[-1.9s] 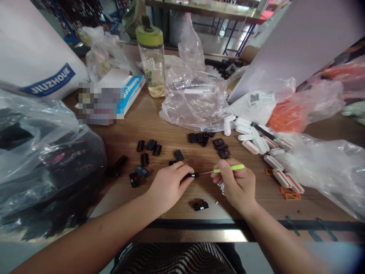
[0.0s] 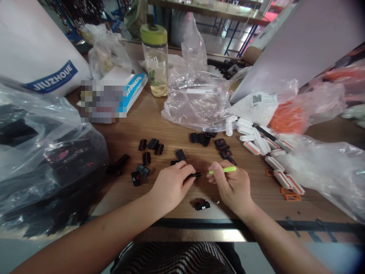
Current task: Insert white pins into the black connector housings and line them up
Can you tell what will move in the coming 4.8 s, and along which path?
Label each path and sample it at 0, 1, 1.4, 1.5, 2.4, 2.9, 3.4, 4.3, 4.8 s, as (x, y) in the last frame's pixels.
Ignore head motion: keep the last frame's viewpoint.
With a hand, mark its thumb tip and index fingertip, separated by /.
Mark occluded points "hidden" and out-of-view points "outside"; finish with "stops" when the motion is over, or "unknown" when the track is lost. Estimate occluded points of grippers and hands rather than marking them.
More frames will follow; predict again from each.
green-handled pick tool: (220, 170) (229, 173) (225, 173) (225, 173) (223, 174) (224, 173) (222, 180) (223, 175) (220, 184)
black connector housing: (194, 175) (176, 157) stops
black connector housing: (202, 205) (194, 178) stops
right hand: (213, 167)/(209, 175) (223, 167)/(216, 175) (219, 167)/(213, 175) (218, 168)/(212, 175) (217, 170)/(212, 176) (218, 169)/(212, 176) (215, 174)/(212, 184) (217, 171)/(211, 178) (213, 176)/(210, 185)

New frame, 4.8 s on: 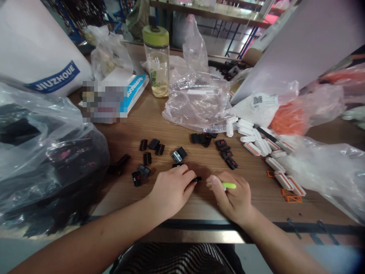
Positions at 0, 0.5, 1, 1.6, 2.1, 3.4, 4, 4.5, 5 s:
green-handled pick tool: (221, 184) (299, 171) (266, 175) (261, 175) stops
black connector housing: (232, 164) (232, 164) (232, 164) (211, 176) (198, 182) (199, 185) (195, 184) stops
left hand: (194, 182)/(193, 182) (192, 166)/(193, 156) (181, 168)/(185, 167) (204, 187)/(213, 175) (197, 186)/(200, 185) (195, 189)/(197, 186) stops
right hand: (213, 177)/(211, 185) (283, 161)/(270, 166) (252, 170)/(252, 166) (215, 182)/(211, 183) unknown

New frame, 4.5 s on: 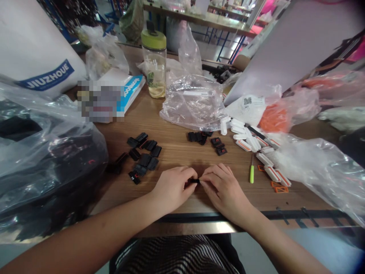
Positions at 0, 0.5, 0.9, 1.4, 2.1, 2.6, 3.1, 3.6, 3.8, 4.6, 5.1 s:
black connector housing: (193, 180) (194, 180) (197, 180) (197, 180) (198, 180) (193, 181) (193, 182) (199, 187) stops
black connector housing: (221, 150) (221, 150) (221, 150) (221, 150) (221, 150) (221, 150) (221, 150) (218, 159) (203, 170) (192, 173) (193, 173)
left hand: (194, 185)/(195, 182) (194, 183)/(196, 181) (193, 184)/(195, 181) (193, 183)/(194, 181) (193, 183)/(194, 182) (193, 184)/(194, 183) (193, 185)/(195, 184) (196, 182)/(198, 178) (196, 178)/(202, 170) (191, 175)/(193, 172) (193, 176)/(193, 172)
right hand: (204, 181)/(201, 184) (205, 184)/(200, 180) (227, 173)/(224, 173) (239, 176)/(237, 181) (219, 178)/(218, 182) (201, 180)/(203, 187) (205, 182)/(202, 185) (215, 162)/(217, 157) (204, 174)/(204, 173) (227, 169)/(226, 175) (222, 168)/(221, 172)

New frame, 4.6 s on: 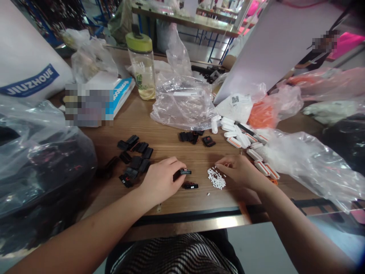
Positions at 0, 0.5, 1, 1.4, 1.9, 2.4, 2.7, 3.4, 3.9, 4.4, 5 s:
black connector housing: (208, 141) (208, 141) (208, 141) (208, 141) (208, 141) (208, 141) (208, 141) (208, 141) (208, 141) (209, 140) (187, 163)
left hand: (183, 174)/(185, 171) (185, 175)/(186, 172) (186, 175)/(185, 174) (185, 175)/(185, 173) (185, 175)/(186, 173) (185, 175)/(188, 173) (186, 175)/(188, 173) (185, 177)/(185, 175) (185, 177)/(186, 175) (186, 179)/(187, 175) (187, 170)/(191, 157)
right hand: (218, 166)/(218, 172) (213, 166)/(213, 170) (191, 171)/(191, 175) (191, 172)/(192, 176) (192, 174)/(189, 177) (217, 167)/(214, 170) (216, 167)/(216, 173) (191, 172)/(191, 175) (192, 176)/(190, 179) (212, 148)/(208, 145) (191, 163)/(187, 164)

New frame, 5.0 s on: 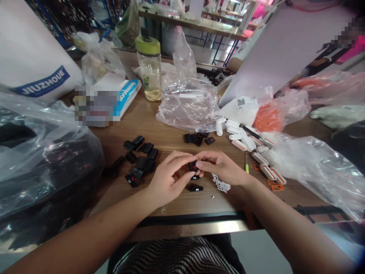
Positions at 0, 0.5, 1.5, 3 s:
left hand: (192, 172)/(197, 160) (190, 168)/(195, 162) (186, 166)/(190, 161) (187, 172)/(192, 169)

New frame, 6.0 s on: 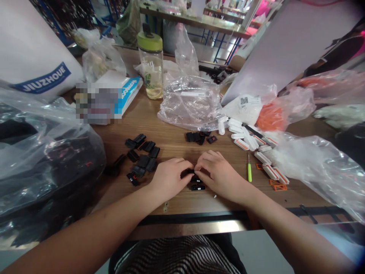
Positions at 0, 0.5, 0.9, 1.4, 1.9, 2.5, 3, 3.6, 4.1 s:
black connector housing: (212, 139) (212, 139) (211, 139) (199, 155) (189, 163) (194, 162) stops
left hand: (191, 175)/(192, 173) (191, 174)/(192, 172) (190, 176)/(193, 172) (192, 167)/(196, 155) (187, 164)/(188, 163) (192, 166)/(192, 163) stops
right hand: (197, 170)/(197, 173) (198, 173)/(197, 178) (212, 144)/(213, 136) (201, 156)/(200, 156) (212, 160)/(211, 164) (220, 169)/(226, 179) (223, 169)/(221, 174) (210, 165)/(208, 168) (199, 163)/(200, 166)

